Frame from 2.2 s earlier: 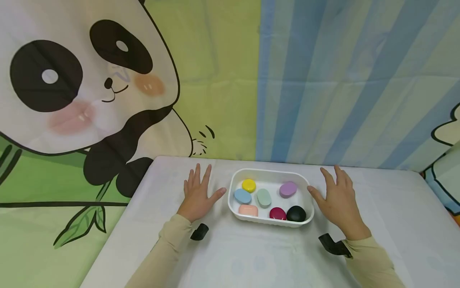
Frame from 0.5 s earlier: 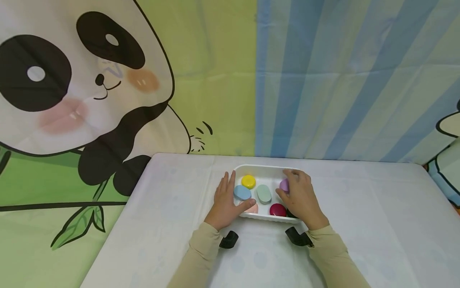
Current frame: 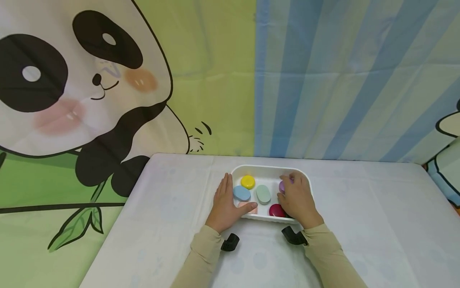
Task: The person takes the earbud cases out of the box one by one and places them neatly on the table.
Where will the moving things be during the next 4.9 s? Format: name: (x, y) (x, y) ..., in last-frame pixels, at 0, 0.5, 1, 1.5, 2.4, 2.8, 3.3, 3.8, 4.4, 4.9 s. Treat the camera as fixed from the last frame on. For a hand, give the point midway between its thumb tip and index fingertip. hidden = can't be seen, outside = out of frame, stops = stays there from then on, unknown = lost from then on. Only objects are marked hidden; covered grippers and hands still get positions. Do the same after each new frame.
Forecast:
purple earbud case: (284, 186) (284, 186) (281, 187) (281, 184) (287, 179) (292, 176) (302, 174) (315, 175) (319, 178) (318, 184)
right hand: (281, 186) (280, 187) (280, 187) (279, 184) (285, 179) (291, 177) (303, 175) (315, 175) (319, 178) (319, 181)

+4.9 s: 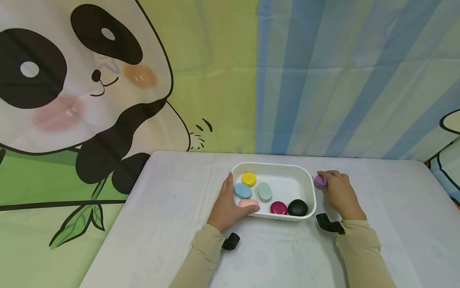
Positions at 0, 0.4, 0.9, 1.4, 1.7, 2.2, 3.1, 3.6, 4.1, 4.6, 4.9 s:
right hand: (321, 179) (319, 181) (321, 178) (314, 173) (306, 173) (291, 176) (265, 186) (259, 188) stops

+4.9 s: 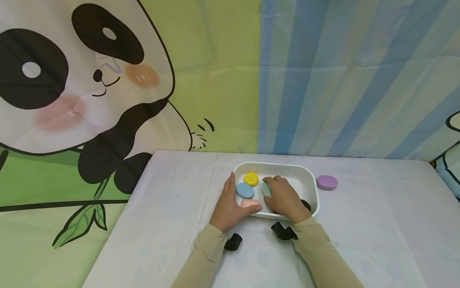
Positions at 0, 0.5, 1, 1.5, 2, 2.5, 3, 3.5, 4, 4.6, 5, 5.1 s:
mint green earbud case: (266, 189) (269, 189) (276, 186) (286, 183) (302, 180) (323, 178) (341, 178) (348, 180) (349, 183) stops
right hand: (263, 189) (267, 189) (273, 186) (284, 183) (299, 179) (322, 179) (340, 179) (347, 182) (349, 184) (348, 183) (348, 180) (347, 179)

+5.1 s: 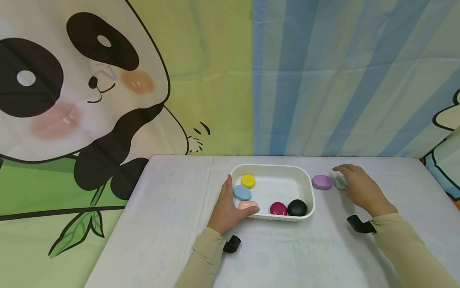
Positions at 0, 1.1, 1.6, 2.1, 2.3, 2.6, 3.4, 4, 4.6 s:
right hand: (341, 178) (295, 177) (272, 180) (258, 184) (251, 185) (245, 188) (238, 196) (237, 194) (242, 195)

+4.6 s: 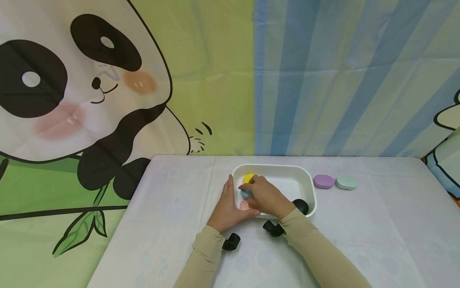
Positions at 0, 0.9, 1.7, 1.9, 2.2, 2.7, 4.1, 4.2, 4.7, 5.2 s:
light blue earbud case: (247, 193) (262, 184) (282, 179) (288, 177) (295, 176) (308, 175) (356, 176) (358, 177) (364, 179) (365, 182)
right hand: (243, 194) (258, 186) (279, 180) (285, 179) (293, 177) (308, 177) (360, 178) (362, 179) (368, 180) (368, 182)

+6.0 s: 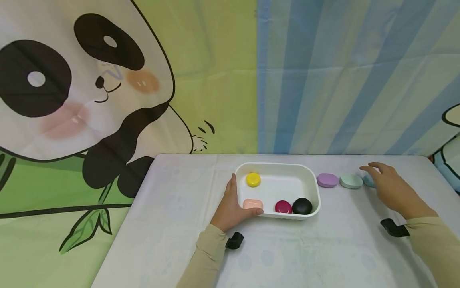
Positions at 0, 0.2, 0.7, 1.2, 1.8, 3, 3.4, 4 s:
black earbud case: (302, 206) (302, 206) (302, 206) (302, 206) (302, 206) (298, 204) (295, 201) (298, 195)
right hand: (370, 176) (360, 176) (336, 178) (316, 187) (297, 200) (297, 209) (294, 204) (295, 199)

